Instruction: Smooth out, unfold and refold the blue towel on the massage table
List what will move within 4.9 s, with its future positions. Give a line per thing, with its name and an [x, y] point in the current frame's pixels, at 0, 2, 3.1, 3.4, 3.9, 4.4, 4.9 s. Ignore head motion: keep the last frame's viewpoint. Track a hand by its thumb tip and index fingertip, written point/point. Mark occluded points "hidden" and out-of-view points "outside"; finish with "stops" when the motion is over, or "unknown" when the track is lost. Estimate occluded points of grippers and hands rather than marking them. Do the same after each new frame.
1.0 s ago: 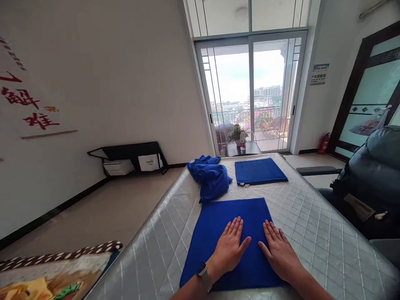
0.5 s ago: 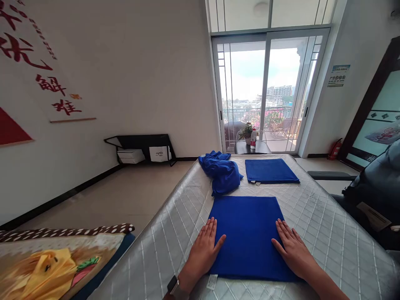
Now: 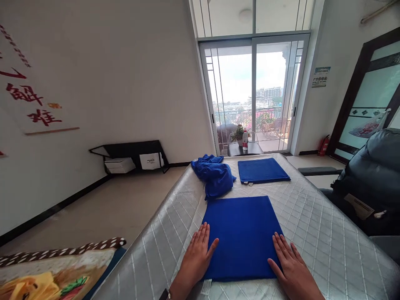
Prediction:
left hand: [218, 242]/[211, 225] [207, 274]/[204, 252] [221, 224]/[213, 212] [220, 224]/[212, 212] [221, 224]/[213, 212] [217, 218]/[212, 210] [270, 204]/[269, 200]
right hand: [268, 261]/[272, 238] [261, 223]/[265, 210] [262, 223]/[266, 211] [263, 224]/[266, 211] [259, 204]/[262, 196] unknown

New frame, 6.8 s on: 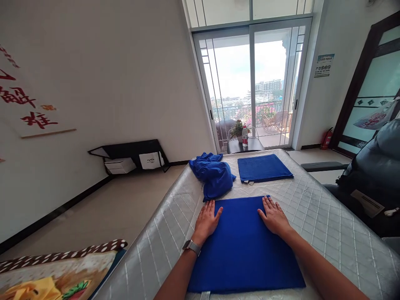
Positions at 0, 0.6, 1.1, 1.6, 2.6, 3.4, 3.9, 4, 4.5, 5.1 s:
left hand: [222, 209]/[214, 201] [259, 213]/[251, 201] [255, 213]/[247, 202] [221, 214]/[213, 204] [221, 215]/[213, 204] [222, 214]/[212, 204] [274, 228]/[267, 211] [270, 228]/[262, 212] [221, 233]/[212, 218] [219, 234]/[208, 220]
right hand: [259, 210]/[264, 199] [261, 211]/[264, 199] [261, 210]/[264, 199] [260, 210]/[263, 199] [261, 224]/[265, 210] [263, 224]/[267, 210] [266, 226]/[263, 213] [265, 226]/[266, 211] [263, 224]/[267, 210] [261, 225]/[265, 210]

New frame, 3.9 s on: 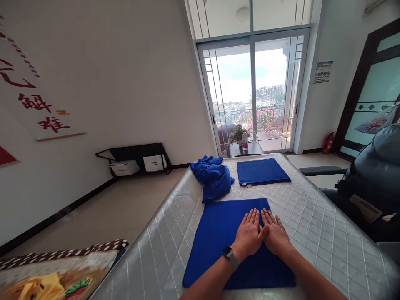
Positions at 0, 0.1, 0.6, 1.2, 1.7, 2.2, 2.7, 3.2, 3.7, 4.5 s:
left hand: [266, 229]/[262, 213] [263, 228]/[257, 213] [216, 233]/[209, 218] [214, 234]/[205, 221] [214, 233]/[205, 220] [255, 265]/[252, 235] [231, 272]/[227, 243] [207, 274]/[202, 249] [207, 275]/[202, 249] [261, 233]/[257, 216]
right hand: [260, 227]/[259, 214] [259, 226]/[261, 213] [257, 225]/[262, 211] [255, 226]/[260, 212] [260, 258]/[265, 236] [262, 261]/[265, 240] [263, 262]/[265, 240] [264, 265]/[264, 241] [257, 238]/[259, 219] [260, 228]/[262, 215]

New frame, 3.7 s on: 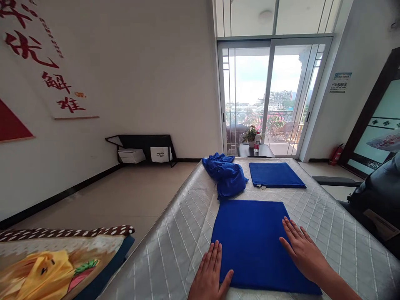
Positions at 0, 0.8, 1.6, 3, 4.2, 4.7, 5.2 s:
left hand: [230, 271]/[223, 244] [286, 236]/[279, 219] [234, 221]/[224, 209] [277, 225]/[272, 209] [237, 208]/[228, 199] stops
right hand: [280, 241]/[281, 222] [280, 232]/[281, 218] [280, 230]/[281, 217] [275, 213]/[277, 204] stops

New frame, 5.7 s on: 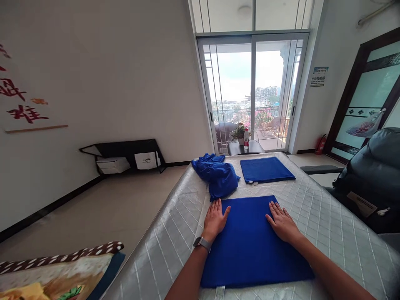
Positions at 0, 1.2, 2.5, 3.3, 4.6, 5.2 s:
left hand: [230, 208]/[220, 200] [277, 218]/[270, 205] [229, 224]/[220, 212] [235, 225]/[225, 212] [229, 232]/[217, 218] [228, 234]/[216, 219]
right hand: [267, 217]/[269, 205] [271, 218]/[270, 206] [267, 216]/[270, 204] [272, 227]/[275, 213] unknown

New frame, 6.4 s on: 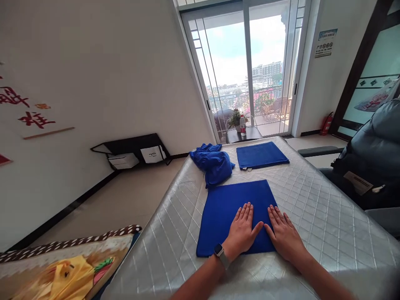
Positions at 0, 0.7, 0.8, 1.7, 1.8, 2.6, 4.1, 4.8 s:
left hand: [260, 225]/[254, 207] [220, 244]/[210, 224] [220, 244]/[210, 224] [273, 252]/[267, 226] [262, 251]/[256, 226] [215, 249]/[202, 228] [276, 204]/[270, 192] [219, 206]/[210, 197]
right hand: [266, 226]/[268, 210] [265, 227]/[267, 210] [266, 231]/[267, 214] [271, 242]/[270, 224] [271, 241]/[271, 224] [271, 241]/[275, 219] [266, 209]/[259, 195] [260, 204]/[263, 192]

